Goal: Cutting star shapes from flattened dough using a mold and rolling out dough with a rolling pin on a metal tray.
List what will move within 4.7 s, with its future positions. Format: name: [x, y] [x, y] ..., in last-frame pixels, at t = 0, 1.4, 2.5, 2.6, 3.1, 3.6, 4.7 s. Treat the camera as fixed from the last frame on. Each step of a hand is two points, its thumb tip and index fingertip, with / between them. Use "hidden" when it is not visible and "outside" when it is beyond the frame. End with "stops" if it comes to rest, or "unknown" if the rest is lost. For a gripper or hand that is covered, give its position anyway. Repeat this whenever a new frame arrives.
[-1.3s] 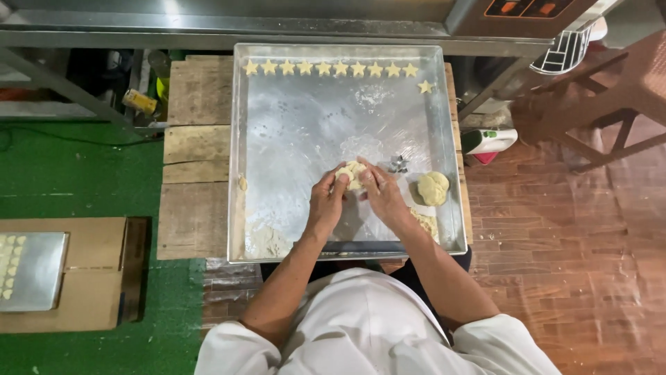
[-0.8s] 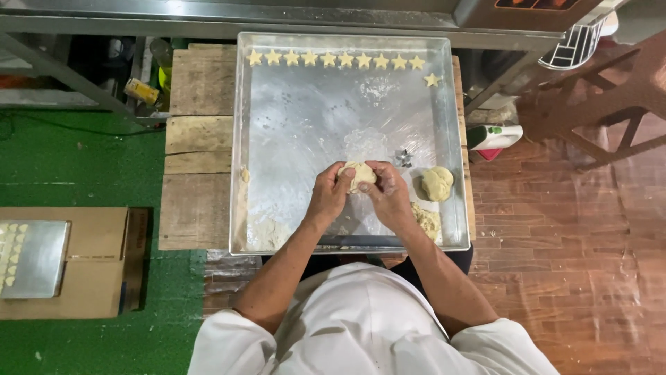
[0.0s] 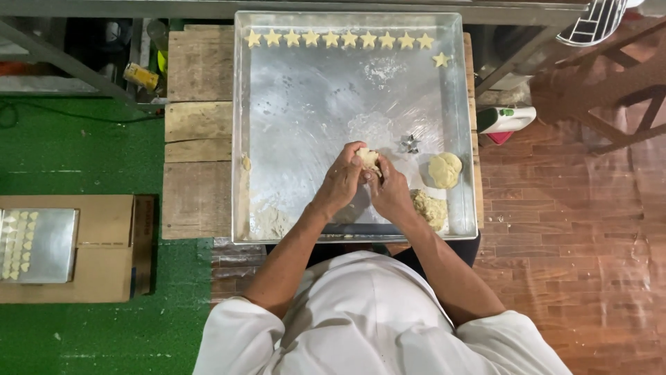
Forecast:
left hand: [358, 157]/[368, 149] [362, 146]/[371, 162] [348, 172]/[347, 148] [350, 171]/[347, 150] [351, 156]/[346, 141] [358, 162]/[362, 155] [364, 183]/[358, 166]
right hand: [364, 173]/[374, 155] [373, 165]/[379, 140] [355, 180]/[367, 148] [356, 180]/[363, 157] [372, 161]/[372, 164] [373, 169]/[374, 149] [369, 165]/[365, 160]

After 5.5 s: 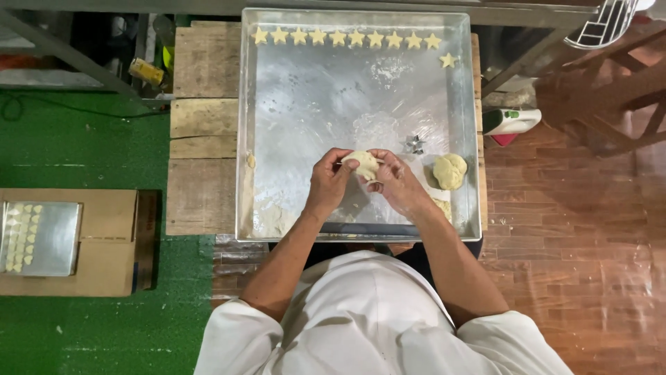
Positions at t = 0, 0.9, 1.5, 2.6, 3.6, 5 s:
left hand: [357, 159]/[356, 155] [349, 157]/[359, 176] [353, 171]/[360, 160] [350, 157]/[373, 162] [357, 181]/[351, 164] [335, 153]/[350, 171]
right hand: [375, 160]/[367, 155] [366, 191]/[385, 165] [370, 174]/[376, 172] [359, 188]/[364, 154] [361, 181]/[365, 158] [353, 180]/[357, 163]

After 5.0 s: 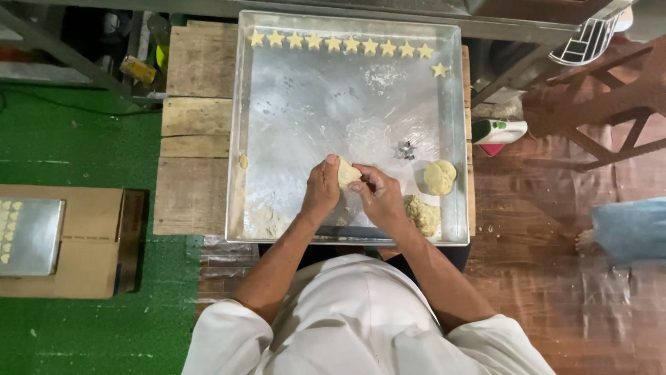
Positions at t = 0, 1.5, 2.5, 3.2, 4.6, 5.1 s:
small smooth piece of pale dough: [347, 173] [354, 171] [363, 175] [361, 173] [360, 167] [355, 177]
left hand: [331, 156]/[344, 174] [345, 176]/[344, 154] [361, 179]/[361, 166] [361, 169]/[358, 162] [342, 152]/[353, 152] [342, 158]/[357, 186]
right hand: [347, 184]/[352, 167] [364, 178]/[363, 165] [378, 172]/[370, 162] [361, 181]/[363, 169] [362, 181]/[371, 163] [356, 188]/[365, 180]

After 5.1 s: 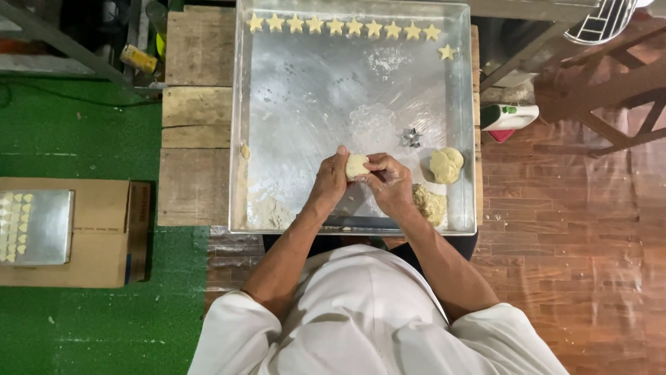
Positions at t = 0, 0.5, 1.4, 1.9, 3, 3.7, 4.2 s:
small smooth piece of pale dough: [357, 166] [353, 164] [357, 163] [363, 166] [352, 161] [346, 149] [355, 157]
left hand: [343, 147]/[359, 175] [360, 162]/[358, 155] [347, 150]/[353, 155] [366, 184]/[363, 157] [357, 168]/[352, 150] [341, 153]/[337, 139] [350, 157]/[353, 147]
right hand: [358, 177]/[368, 168] [359, 166]/[374, 156] [369, 155]/[361, 155] [372, 157]/[364, 156] [354, 168]/[356, 152] [354, 158]/[366, 140] [360, 161]/[358, 154]

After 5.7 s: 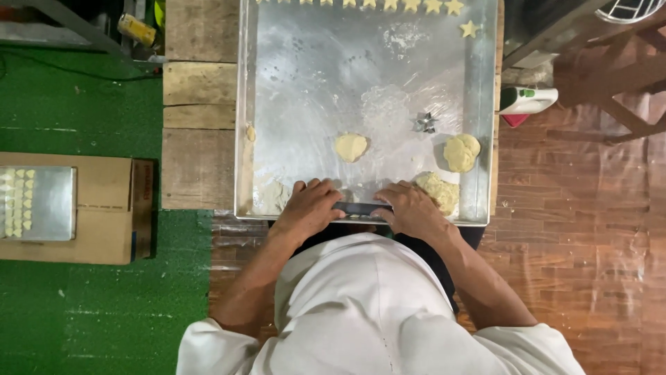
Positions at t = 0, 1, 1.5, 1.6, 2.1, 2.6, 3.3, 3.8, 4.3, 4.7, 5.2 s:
dark gray rolling pin: [359, 209] [352, 152] [350, 140] [349, 137] [349, 123] [352, 131] [352, 149] [351, 160] [351, 136] [351, 125] [352, 152]
left hand: [341, 214]/[334, 205] [333, 143]/[325, 125] [332, 125]/[325, 96] [332, 120]/[325, 92] [329, 87]/[318, 59] [334, 108]/[325, 77] [335, 134]/[328, 111] [331, 152]/[326, 130] [322, 105]/[318, 79] [325, 85]/[319, 63] [335, 131]/[325, 111]
right hand: [376, 213]/[377, 199] [376, 134]/[372, 107] [371, 118]/[371, 85] [372, 112]/[372, 79] [378, 87]/[381, 56] [373, 95]/[380, 70] [375, 125]/[378, 100] [376, 142]/[377, 115] [374, 101]/[382, 71] [373, 81]/[381, 53] [368, 127]/[380, 101]

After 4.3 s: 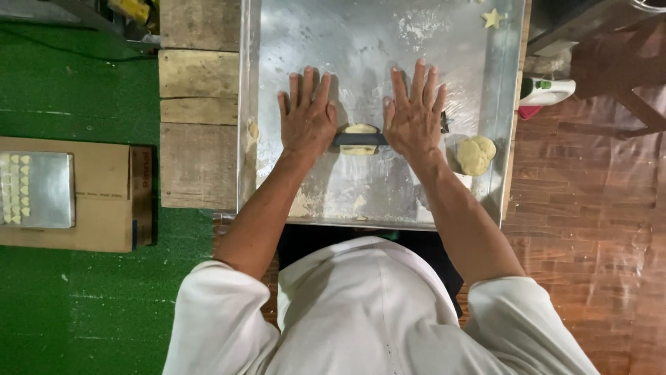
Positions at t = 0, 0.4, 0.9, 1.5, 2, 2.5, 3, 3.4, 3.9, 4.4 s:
dark gray rolling pin: [361, 139] [362, 126] [362, 155] [362, 161] [361, 131] [360, 134] [362, 161] [362, 173] [396, 117] [425, 105]
left hand: [331, 103]/[327, 74] [334, 81]/[328, 56] [344, 132]/[334, 108] [345, 142]/[337, 114] [339, 87]/[332, 60] [343, 100]/[332, 71] [347, 142]/[336, 114] [348, 164]/[336, 133] [335, 133]/[334, 124] [351, 139]/[347, 128]
right hand: [387, 100]/[396, 67] [386, 78]/[396, 47] [380, 128]/[393, 100] [388, 135]/[396, 104] [389, 86]/[399, 50] [380, 94]/[394, 61] [383, 135]/[394, 106] [374, 169]/[391, 132] [415, 155]/[426, 142] [429, 149]/[437, 141]

